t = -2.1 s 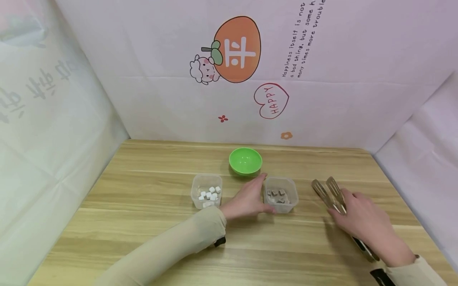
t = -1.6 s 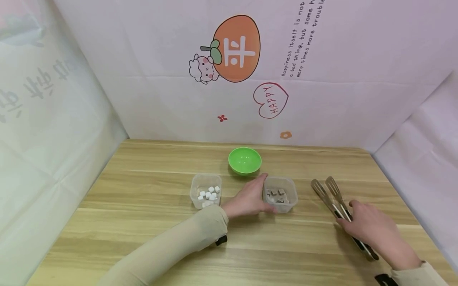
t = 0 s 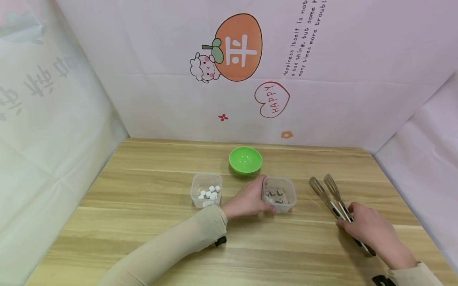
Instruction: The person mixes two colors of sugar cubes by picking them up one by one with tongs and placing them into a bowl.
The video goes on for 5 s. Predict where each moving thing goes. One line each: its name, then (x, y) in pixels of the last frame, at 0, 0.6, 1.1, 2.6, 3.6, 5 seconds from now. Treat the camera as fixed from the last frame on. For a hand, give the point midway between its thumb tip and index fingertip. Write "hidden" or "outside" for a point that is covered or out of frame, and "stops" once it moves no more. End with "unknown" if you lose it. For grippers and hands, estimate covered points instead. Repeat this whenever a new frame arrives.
metal tongs with dark grips: (341, 211) (341, 212) (341, 212) (361, 191) (363, 187) (367, 190)
right hand: (347, 218) (349, 226) (350, 225) (378, 184) (370, 182) (360, 189)

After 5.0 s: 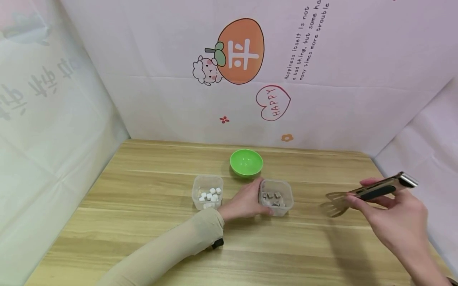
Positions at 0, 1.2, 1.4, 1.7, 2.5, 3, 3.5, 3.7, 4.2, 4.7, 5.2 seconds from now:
metal tongs with dark grips: (368, 192) (357, 186) (354, 183) (346, 177) (317, 170) (305, 173) (294, 175) (290, 175) (286, 175) stops
clear plastic tub of brown sugar cubes: (276, 198) (276, 198) (276, 198) (276, 198) (273, 198) (271, 199) (269, 199) stops
right hand: (360, 191) (351, 185) (349, 182) (340, 177) (315, 172) (304, 174) (293, 176) (291, 177) (288, 177) stops

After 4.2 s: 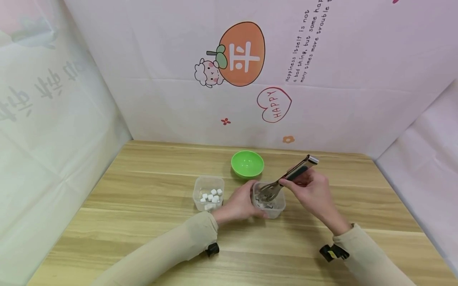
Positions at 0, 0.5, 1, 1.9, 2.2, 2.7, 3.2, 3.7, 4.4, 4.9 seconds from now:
metal tongs with dark grips: (287, 176) (286, 176) (284, 177) (288, 175) (293, 174) (301, 155) (282, 144) (273, 143) (282, 143) (297, 157)
brown sugar cube: hidden hidden hidden hidden (264, 194) (266, 174) (254, 165) (252, 165) (251, 170) (251, 170)
right hand: (289, 178) (287, 177) (286, 177) (290, 177) (294, 173) (302, 155) (284, 142) (273, 140) (284, 140) (297, 156)

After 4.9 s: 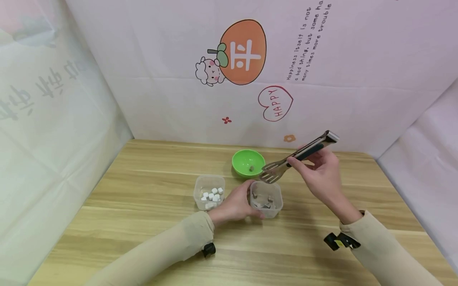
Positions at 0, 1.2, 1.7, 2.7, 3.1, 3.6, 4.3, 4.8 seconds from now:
metal tongs with dark grips: (298, 156) (277, 177) (277, 176) (278, 175) (285, 170) (298, 155) (280, 144) (271, 143)
brown sugar cube: hidden hidden hidden hidden (262, 195) (267, 180) (255, 167) (250, 167)
right hand: (298, 155) (279, 178) (279, 177) (280, 176) (289, 170) (299, 154) (281, 139) (272, 139)

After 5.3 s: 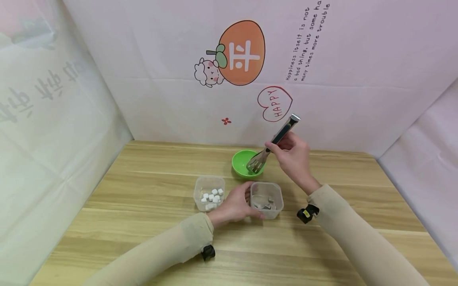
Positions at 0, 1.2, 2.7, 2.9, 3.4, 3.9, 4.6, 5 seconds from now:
metal tongs with dark grips: (273, 144) (281, 173) (273, 175) (273, 176) (276, 174) (276, 173) (280, 172) (289, 167)
right hand: (275, 141) (284, 174) (275, 177) (275, 178) (277, 176) (277, 175) (282, 173) (291, 167)

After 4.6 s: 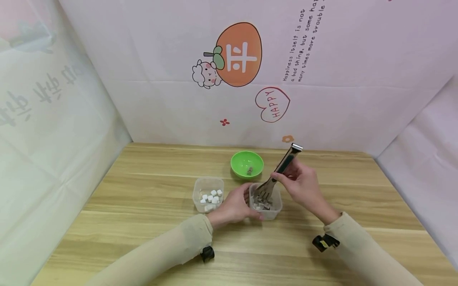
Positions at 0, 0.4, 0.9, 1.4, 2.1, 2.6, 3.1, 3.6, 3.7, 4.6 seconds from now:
metal tongs with dark grips: (278, 172) (287, 167) (291, 152) (277, 143) (264, 145) (274, 143) (287, 148) (294, 158) (294, 161) (281, 178)
brown sugar cube: (260, 197) (262, 194) (263, 178) (254, 168) (248, 168) (245, 173) stops
right hand: (280, 173) (289, 167) (292, 150) (278, 139) (266, 141) (276, 139) (287, 145) (296, 156) (296, 159) (282, 179)

